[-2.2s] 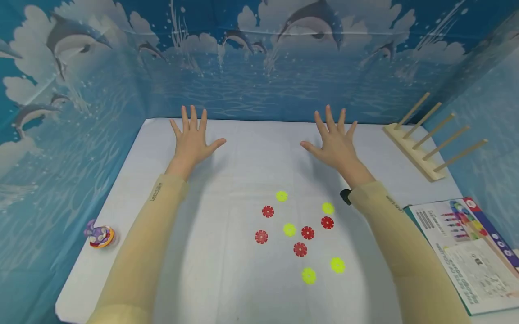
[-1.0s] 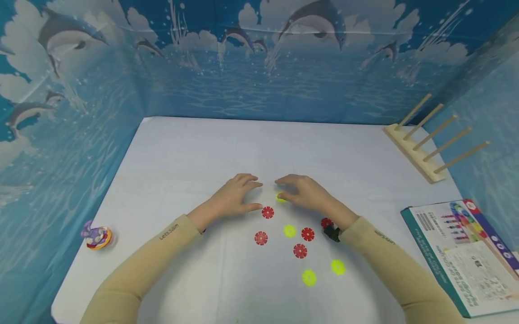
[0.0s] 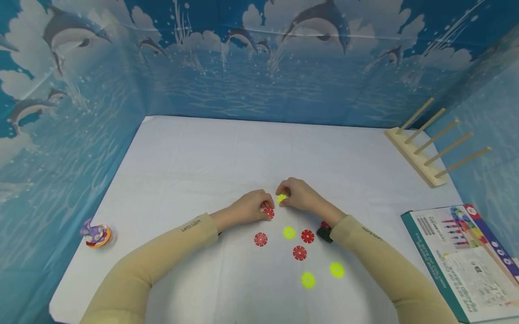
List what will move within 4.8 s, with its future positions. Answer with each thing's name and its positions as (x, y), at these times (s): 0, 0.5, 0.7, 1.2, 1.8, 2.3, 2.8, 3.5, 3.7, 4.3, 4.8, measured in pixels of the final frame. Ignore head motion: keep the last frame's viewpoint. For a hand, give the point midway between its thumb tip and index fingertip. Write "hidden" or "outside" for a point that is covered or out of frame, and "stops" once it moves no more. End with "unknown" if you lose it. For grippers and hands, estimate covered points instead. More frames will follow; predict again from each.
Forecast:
red flower-shaped plastic disc: (268, 212) (259, 203) (239, 184) (216, 177) stops
yellow flower-shaped plastic disc: (281, 198) (274, 193) (259, 183) (233, 176) stops
left hand: (280, 215) (268, 202) (249, 183) (227, 175) (230, 175) (230, 175) (236, 175) stops
right hand: (287, 200) (279, 192) (266, 182) (239, 174) (238, 175) (239, 176) (239, 175) (242, 176) (245, 180) (259, 226) (264, 237)

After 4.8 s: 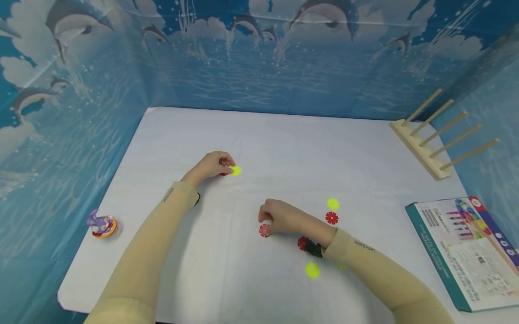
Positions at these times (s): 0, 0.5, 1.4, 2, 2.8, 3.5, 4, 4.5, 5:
red flower-shaped plastic disc: (265, 230) (264, 230) (251, 183) (248, 172) stops
left hand: (241, 169) (241, 169) (242, 169) (242, 169) (242, 169) (242, 168) (244, 168) (249, 168) (254, 171)
right hand: (271, 229) (272, 232) (260, 183) (256, 169) stops

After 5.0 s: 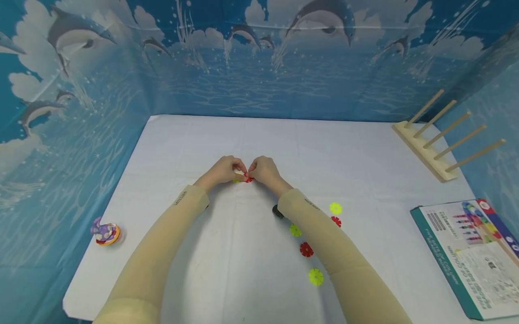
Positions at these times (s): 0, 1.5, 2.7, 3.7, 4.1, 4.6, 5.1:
yellow flower-shaped plastic disc: (295, 230) (295, 230) (296, 228) (269, 183) (264, 176) (261, 177) (260, 177)
right hand: (257, 175) (306, 227) (306, 227) (278, 181) (274, 174) stops

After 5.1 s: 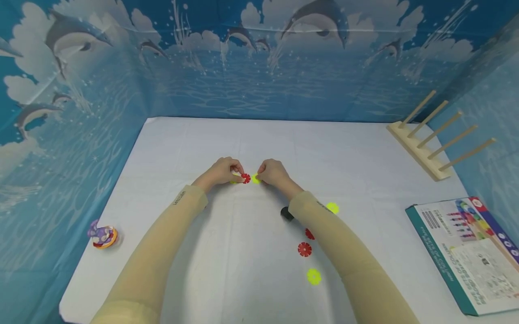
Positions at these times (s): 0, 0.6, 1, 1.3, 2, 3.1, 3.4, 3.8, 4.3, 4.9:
right hand: (267, 177) (266, 176) (266, 176) (266, 177) (266, 177) (288, 184) (305, 204) (317, 228) (317, 234) (317, 234)

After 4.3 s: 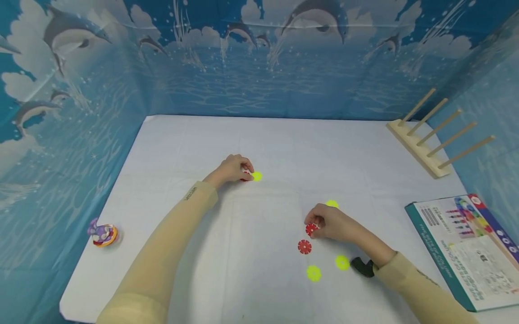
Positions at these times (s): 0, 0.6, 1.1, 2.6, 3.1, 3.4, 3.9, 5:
red flower-shaped plastic disc: (311, 229) (313, 229) (303, 211) (269, 175) stops
left hand: (261, 176) (261, 176) (261, 176) (261, 176) (261, 176) (261, 176) (262, 176) (273, 176)
right hand: (318, 231) (319, 231) (310, 210) (278, 173) stops

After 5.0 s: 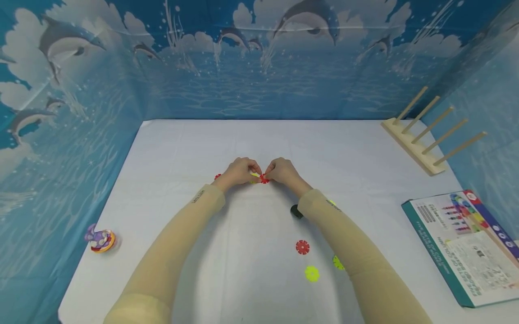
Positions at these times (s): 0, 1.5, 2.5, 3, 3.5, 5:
yellow flower-shaped plastic disc: hidden (330, 206) (329, 203) (329, 202) (318, 199) (277, 177)
right hand: (274, 177) (331, 195) (336, 205) (338, 203) (325, 195) (287, 174)

